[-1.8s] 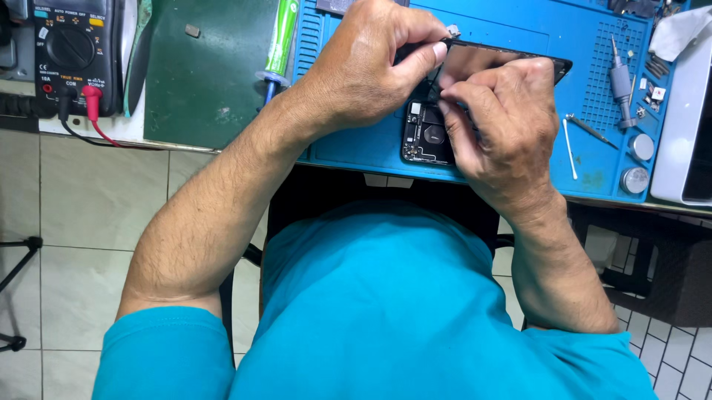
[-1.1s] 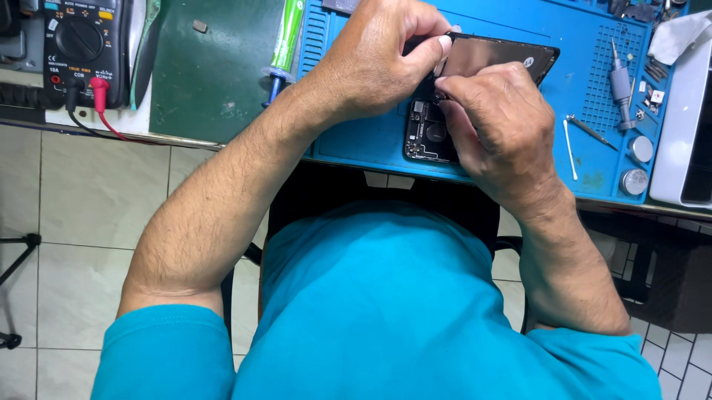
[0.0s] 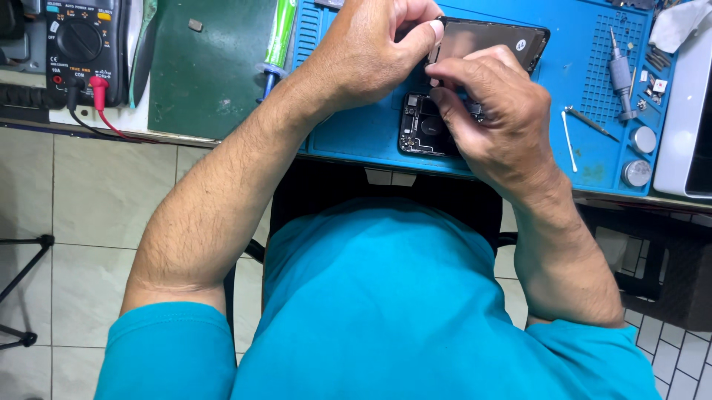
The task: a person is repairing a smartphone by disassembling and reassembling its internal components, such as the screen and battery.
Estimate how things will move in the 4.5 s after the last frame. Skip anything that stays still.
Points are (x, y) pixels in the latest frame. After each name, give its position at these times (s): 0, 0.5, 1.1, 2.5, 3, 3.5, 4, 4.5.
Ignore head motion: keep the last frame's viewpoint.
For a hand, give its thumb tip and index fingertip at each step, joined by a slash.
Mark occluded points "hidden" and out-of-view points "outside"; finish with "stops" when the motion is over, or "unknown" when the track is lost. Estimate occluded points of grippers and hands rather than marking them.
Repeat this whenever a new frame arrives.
black smartphone screen assembly: (485, 44) (494, 45) (499, 62) (512, 71) (502, 71) (495, 76) (499, 80) (500, 81)
left hand: (437, 28)/(422, 52) (439, 30)/(428, 57) (442, 50)/(430, 73) (448, 57)/(459, 58) (447, 56)/(460, 51) (448, 62)/(459, 65) (448, 67)/(460, 67) (449, 68)/(463, 62)
right hand: (431, 85)/(429, 69) (441, 81)/(438, 84) (440, 94)/(441, 104) (446, 104)/(440, 105) (438, 107)/(432, 101) (431, 110)/(423, 104) (427, 114)/(419, 103) (433, 112)/(421, 101)

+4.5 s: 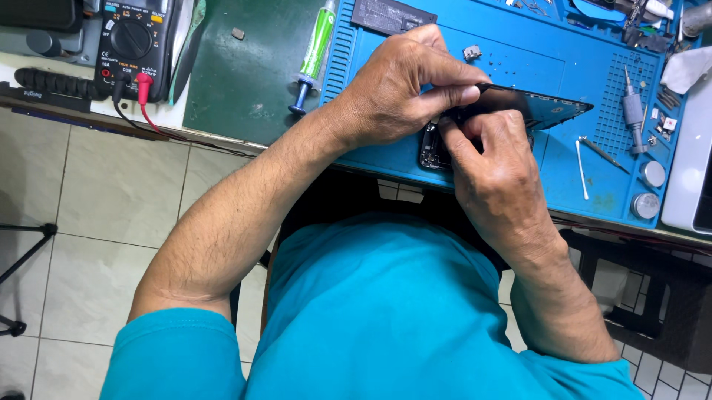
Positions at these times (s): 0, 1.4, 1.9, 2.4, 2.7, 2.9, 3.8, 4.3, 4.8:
black smartphone screen assembly: (523, 108) (504, 102) (498, 100) (499, 96) (498, 96) (498, 98) (501, 109) (517, 113) (502, 114)
left hand: (475, 92)/(488, 88) (474, 90)/(486, 88) (424, 112)/(429, 106) (475, 91)/(451, 92) (479, 88)/(443, 87) (477, 90)/(449, 93) (470, 97)/(462, 97) (471, 98)/(475, 101) (424, 115)/(441, 112)
right hand: (457, 132)/(446, 121) (457, 126)/(448, 117) (464, 128)/(442, 119) (468, 127)/(446, 125) (479, 126)/(441, 127) (478, 128)/(441, 130) (474, 131)/(450, 129) (544, 120)/(556, 104) (537, 125)/(549, 114)

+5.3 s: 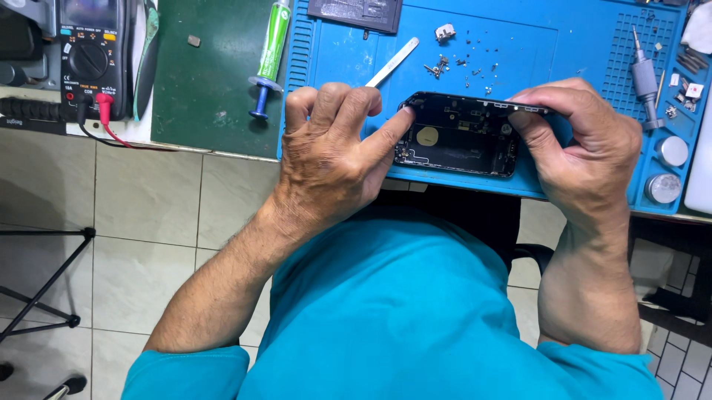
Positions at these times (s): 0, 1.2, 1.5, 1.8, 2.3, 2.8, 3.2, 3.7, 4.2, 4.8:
black smartphone screen assembly: (473, 108) (487, 100) (486, 98) (487, 99) (483, 100) (486, 102) (476, 91) stops
left hand: (389, 124)/(408, 111) (384, 119)/(415, 105) (371, 107)/(415, 102) (371, 107)/(420, 98) (411, 103)/(421, 90) (395, 106)/(419, 96) (389, 103)/(415, 98) (388, 103)/(406, 101) (378, 100)/(417, 101) (376, 104)/(413, 100)
right hand: (510, 112)/(519, 102) (525, 110)/(535, 98) (523, 108)/(533, 98) (520, 108)/(531, 99) (520, 109)/(531, 97) (513, 111)/(531, 85) (488, 89)/(485, 61) (432, 106)/(436, 104) stops

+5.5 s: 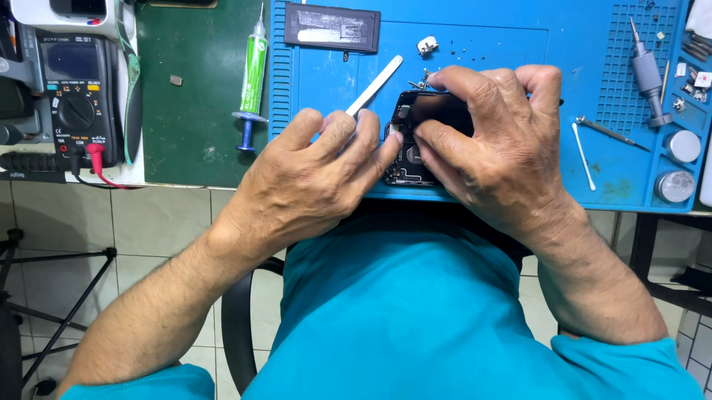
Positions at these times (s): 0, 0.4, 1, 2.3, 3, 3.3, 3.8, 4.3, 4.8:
black smartphone screen assembly: (459, 114) (459, 113) (464, 116) (453, 117) (454, 116) (456, 116) (491, 114) (470, 111) (473, 97)
left hand: (373, 149)/(392, 129) (382, 146)/(396, 128) (384, 138)/(381, 119) (370, 133)/(385, 130) (358, 138)/(386, 126) (371, 129)/(371, 138) (370, 137)/(406, 125) (346, 109)/(378, 90) (435, 84)/(410, 96)
right hand: (420, 119)/(434, 133) (423, 123)/(439, 133) (428, 123)/(444, 138) (412, 124)/(430, 133) (414, 122)/(426, 129) (419, 124)/(435, 135) (514, 105)/(533, 49) (504, 95)/(481, 80) (455, 124)/(471, 108)

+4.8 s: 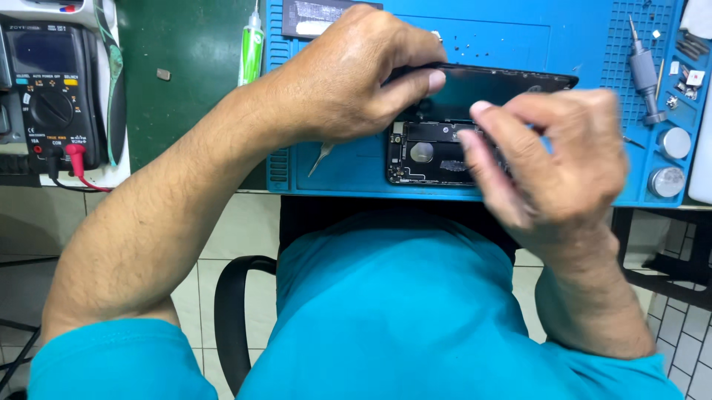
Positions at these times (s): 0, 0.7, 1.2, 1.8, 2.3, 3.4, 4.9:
black smartphone screen assembly: (484, 93) (469, 77) (472, 76) (465, 69) (458, 61) (462, 79) (461, 126)
left hand: (445, 80)/(417, 92) (431, 74)/(404, 69) (432, 71)/(410, 79) (431, 60)/(422, 63) (431, 47)/(415, 65) (430, 64)/(424, 73) (450, 100)/(418, 114)
right hand: (463, 121)/(481, 105) (420, 120)/(423, 117) (418, 116)/(417, 113) (410, 114)/(412, 108) (411, 105)/(409, 98) (399, 123)/(408, 113) (407, 163)/(395, 128)

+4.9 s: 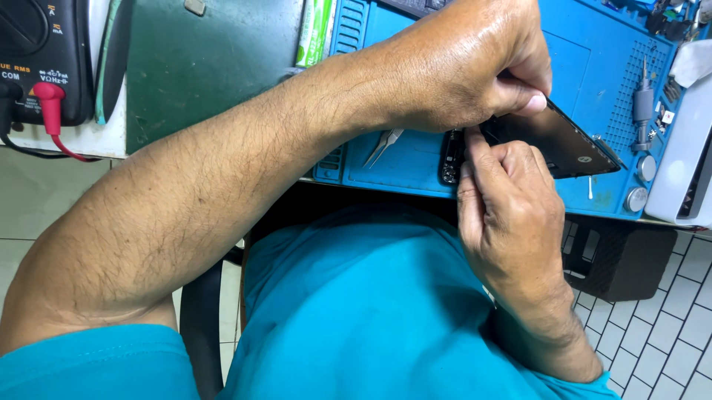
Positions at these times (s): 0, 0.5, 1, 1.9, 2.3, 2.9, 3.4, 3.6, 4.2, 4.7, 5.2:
black smartphone screen assembly: (551, 137) (549, 134) (549, 125) (581, 100) (592, 102) (601, 116) (596, 118) (595, 115) (589, 109) (584, 108) (581, 106)
left hand: (540, 108)/(504, 116) (539, 105)/(507, 119) (547, 100)/(522, 114) (551, 85)/(550, 86) (554, 90)/(554, 82) (555, 102)/(565, 97) (546, 101)/(552, 93) (546, 96)/(552, 89) (550, 87)/(548, 81) stops
right hand: (471, 164)/(467, 126) (462, 161)/(463, 128) (473, 177)/(474, 143) (488, 157)/(482, 132) (498, 147)/(486, 127) (570, 154)/(585, 149) (552, 143)/(559, 139) (552, 134)/(560, 139) (554, 130)/(549, 139) (557, 136)/(557, 134) (565, 124)/(566, 124)

